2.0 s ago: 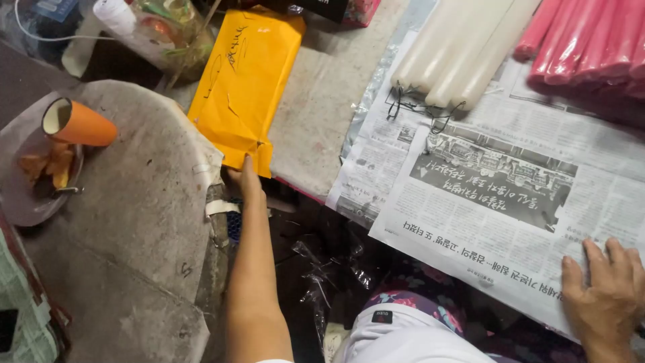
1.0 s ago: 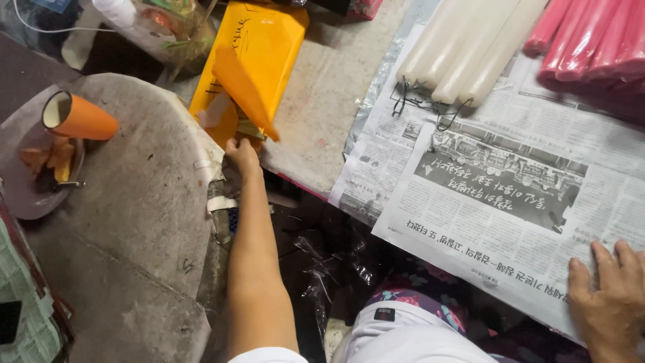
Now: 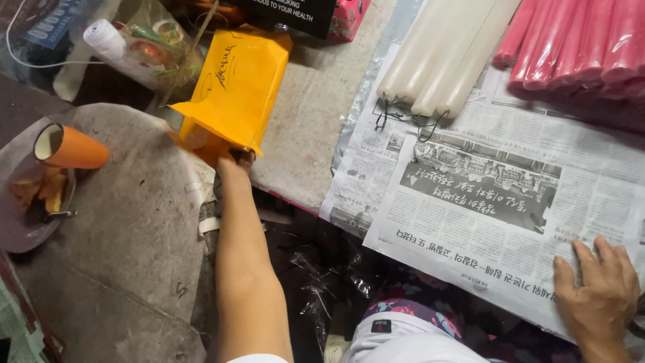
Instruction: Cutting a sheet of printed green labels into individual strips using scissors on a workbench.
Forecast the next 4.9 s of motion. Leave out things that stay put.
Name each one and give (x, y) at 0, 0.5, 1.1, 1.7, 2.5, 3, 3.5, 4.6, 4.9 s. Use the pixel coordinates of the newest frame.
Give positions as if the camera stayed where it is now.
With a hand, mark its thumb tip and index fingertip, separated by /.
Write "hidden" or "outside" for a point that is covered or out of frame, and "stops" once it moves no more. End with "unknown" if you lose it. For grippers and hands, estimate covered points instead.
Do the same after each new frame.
yellow paper envelope: (234, 96) (237, 99) (300, 134) (328, 147) (314, 142) (323, 135) (330, 135) stops
left hand: (228, 160)/(229, 161) (243, 130)/(243, 130) (335, 151)/(323, 147) (360, 208)/(353, 192) (321, 151)/(322, 147) (328, 162)/(319, 138) (343, 187)/(326, 160) (342, 194)/(343, 166) (339, 191)/(341, 167)
right hand: (559, 263)/(579, 241) (557, 265)/(574, 243) (559, 260)/(576, 239) (558, 259)/(574, 239) (386, 183)/(375, 162) (377, 169)/(372, 155) (383, 155)/(378, 144) (391, 164)/(387, 152) (392, 163)/(388, 155)

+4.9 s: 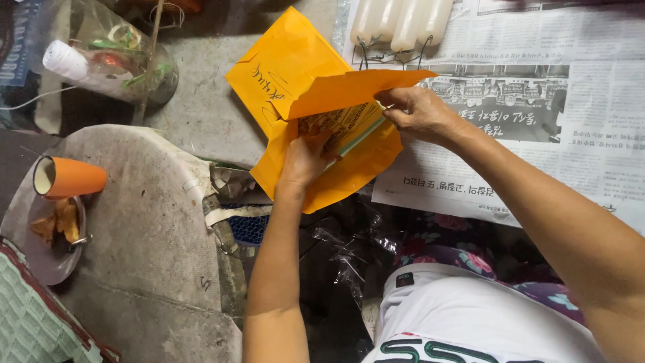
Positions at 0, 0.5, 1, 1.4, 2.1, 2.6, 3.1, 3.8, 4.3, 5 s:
yellow paper envelope: (310, 101) (311, 102) (308, 109) (317, 117) (315, 109) (317, 116) stops
green printed label sheets: (351, 127) (355, 129) (377, 143) (412, 162) (424, 193) (597, 198) (490, 167) (499, 167) (492, 159) (523, 135)
left hand: (337, 155)/(333, 131) (334, 150)/(335, 143) (377, 192)/(377, 188) (399, 178)/(395, 156) (374, 171)/(375, 173) (422, 155)/(430, 147) (415, 174)/(392, 167) (421, 177)/(409, 170) (414, 179)/(409, 175) (431, 167)/(409, 161)
right hand: (382, 111)/(376, 103) (388, 120)/(380, 113) (391, 153)/(395, 146) (404, 174)/(406, 169) (471, 194)/(462, 177) outside outside outside outside outside

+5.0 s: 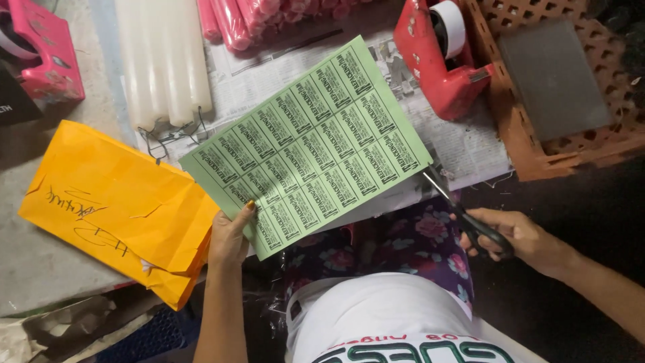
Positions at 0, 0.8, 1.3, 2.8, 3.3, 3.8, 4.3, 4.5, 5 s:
green printed label sheets: (307, 149) (316, 151) (315, 154) (326, 178) (325, 179) (332, 184) (338, 193) (334, 192) (334, 198)
black-handled scissors: (464, 215) (456, 195) (452, 197) (444, 187) (442, 187) (441, 175) (439, 168) (435, 166) (429, 159)
left hand: (251, 207)/(233, 210) (257, 206)/(243, 205) (257, 208)/(237, 206) (263, 222)/(257, 234) (266, 225)/(255, 231) (267, 230)/(268, 225) (267, 232)/(269, 222) (265, 232)/(267, 223) (263, 236)/(264, 238)
right hand: (481, 239)/(457, 221) (485, 210)/(446, 198) (496, 213)/(448, 203) (451, 210)/(433, 206) (447, 211)/(431, 193) (450, 194)/(424, 184) (447, 189)/(426, 185) (444, 188)/(428, 190) (436, 178)/(425, 183)

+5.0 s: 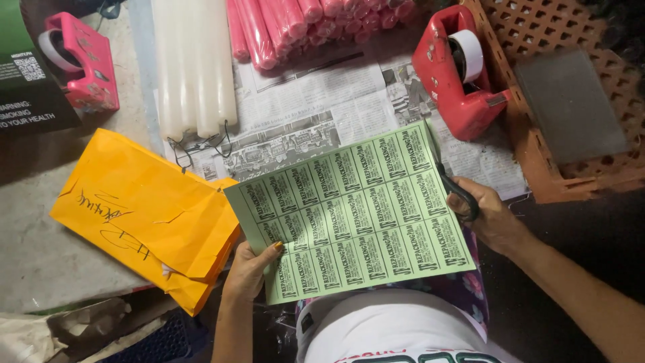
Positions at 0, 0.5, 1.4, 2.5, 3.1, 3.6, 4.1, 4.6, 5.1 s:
yellow paper envelope: (146, 217) (146, 217) (130, 224) (123, 222) stops
green printed label sheets: (351, 214) (344, 214) (306, 198) (313, 193) (304, 193) (309, 187) (290, 187) (295, 188) (304, 190)
black-handled scissors: (445, 179) (436, 170) (427, 148) (433, 153) stops
left hand: (280, 247)/(280, 249) (280, 244)/(278, 248) (225, 247)/(220, 246) (270, 270)/(271, 276) (280, 249)/(276, 246) (335, 243)/(308, 211) (303, 223)/(325, 232) (249, 203)/(257, 183) (237, 268)/(270, 230)
right hand: (452, 198)/(440, 203) (439, 184)/(430, 186) (445, 171)/(449, 148) (341, 244)/(330, 215) (352, 230)/(331, 213) (353, 222)/(330, 206) (333, 235)/(325, 198) (365, 191)/(354, 183) (328, 231)/(323, 223)

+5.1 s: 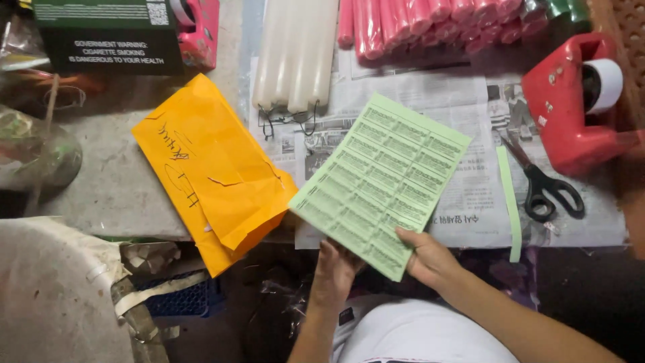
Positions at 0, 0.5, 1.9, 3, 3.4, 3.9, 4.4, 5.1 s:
green printed label sheets: (383, 186) (365, 195) (362, 204) (380, 164) (382, 195) (387, 197) (374, 180) (373, 179)
black-handled scissors: (536, 179) (536, 179) (542, 182) (593, 186) (539, 165) (549, 184) (545, 209) (525, 254)
left hand: (321, 243)/(348, 215) (332, 234)/(333, 243) (320, 237)/(309, 242) (319, 201)/(311, 190) (327, 215)/(325, 217) (338, 220)/(331, 215) (326, 213)/(311, 211) (324, 212)/(309, 208)
right hand: (396, 232)/(388, 223) (500, 232)/(493, 221) (557, 201)/(557, 179) (474, 149)/(472, 141) (533, 174)/(532, 161) (575, 210)/(577, 194) (574, 233)/(557, 217) (549, 274)/(525, 267)

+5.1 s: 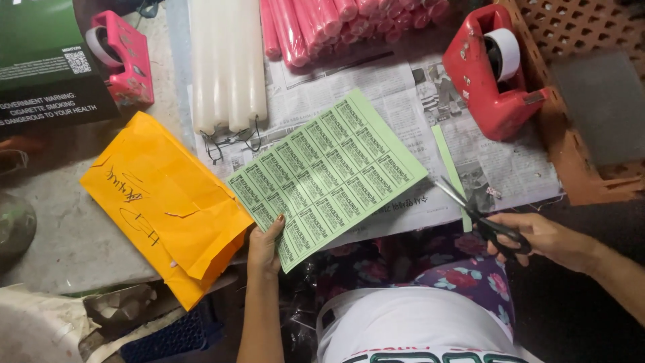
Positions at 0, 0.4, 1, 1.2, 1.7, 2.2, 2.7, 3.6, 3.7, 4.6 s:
green printed label sheets: (326, 178) (327, 169) (329, 167) (328, 167) (329, 169) (347, 181) (355, 187) (373, 205) (373, 204) (379, 209)
black-handled scissors: (479, 220) (473, 210) (471, 207) (470, 207) (466, 207) (469, 207) (472, 205) (476, 197) (476, 197) (475, 185)
left hand: (284, 221)/(272, 219) (283, 219)/(261, 223) (283, 219)/(261, 220) (283, 219)/(260, 221) (283, 220)/(259, 223) (293, 226)/(289, 226) (300, 229)/(299, 224) (311, 238)/(310, 237) (313, 238)/(311, 239) (317, 240)/(314, 243)
right hand: (498, 235)/(479, 233) (493, 217)/(463, 218) (489, 227)/(465, 215) (486, 230)/(464, 217) (481, 234)/(462, 216) (479, 228)/(461, 216) (512, 216)/(460, 220) (490, 215)/(469, 216) (489, 217)/(458, 205) (480, 203)/(456, 195)

